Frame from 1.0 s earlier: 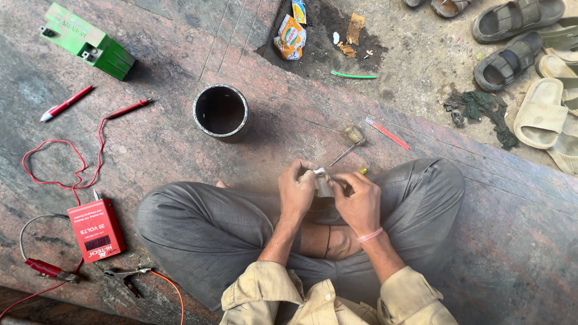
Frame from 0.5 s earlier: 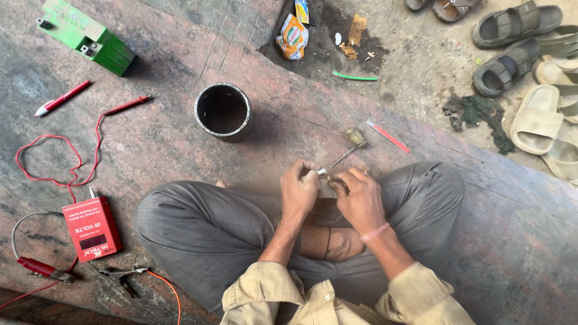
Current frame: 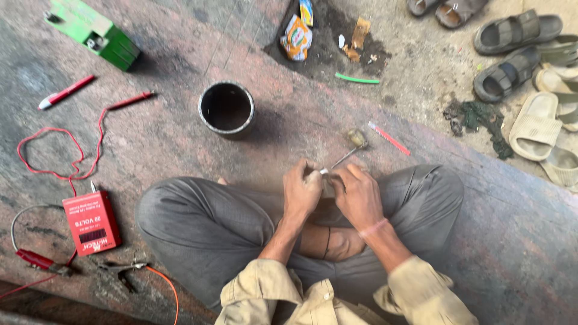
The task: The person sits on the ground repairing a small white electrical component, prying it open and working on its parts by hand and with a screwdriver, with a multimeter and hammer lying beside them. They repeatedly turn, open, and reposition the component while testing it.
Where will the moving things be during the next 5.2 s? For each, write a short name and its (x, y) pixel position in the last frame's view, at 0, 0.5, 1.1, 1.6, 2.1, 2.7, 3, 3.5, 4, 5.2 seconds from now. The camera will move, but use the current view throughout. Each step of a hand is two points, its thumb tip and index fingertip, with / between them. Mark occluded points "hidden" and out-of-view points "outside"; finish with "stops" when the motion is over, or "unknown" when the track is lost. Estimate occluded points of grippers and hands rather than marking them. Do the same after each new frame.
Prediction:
left hand: (314, 173)/(317, 170) (320, 176)/(320, 172) (320, 177)/(321, 172) (321, 177)/(320, 173) (317, 175)/(320, 171) (318, 177)/(319, 170) (319, 179)/(321, 173) (313, 179)/(316, 176) (307, 179)/(312, 181) (307, 178)/(312, 181)
right hand: (334, 182)/(335, 176) (345, 195)/(336, 185) (340, 201)/(334, 184) (340, 205)/(332, 184) (348, 199)/(346, 186) (337, 190)/(335, 182) (341, 195)/(337, 187) (333, 198)/(328, 186) (329, 191)/(326, 182) (327, 194)/(326, 189)

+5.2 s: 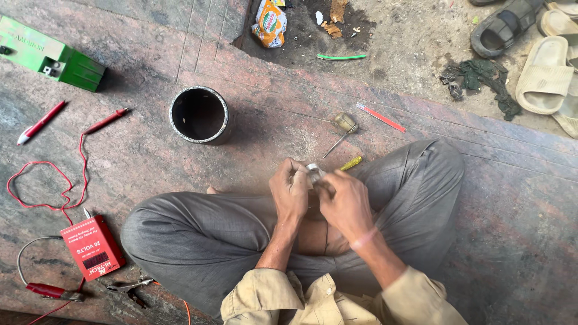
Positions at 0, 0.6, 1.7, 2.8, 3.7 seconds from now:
left hand: (298, 172)/(304, 174) (291, 172)/(298, 171) (293, 175)/(302, 173) (292, 178)/(300, 174) (289, 183)/(290, 178)
right hand: (320, 186)/(319, 180) (318, 182)/(314, 175) (321, 189)/(319, 176) (322, 193)/(319, 186) (366, 188)/(359, 179)

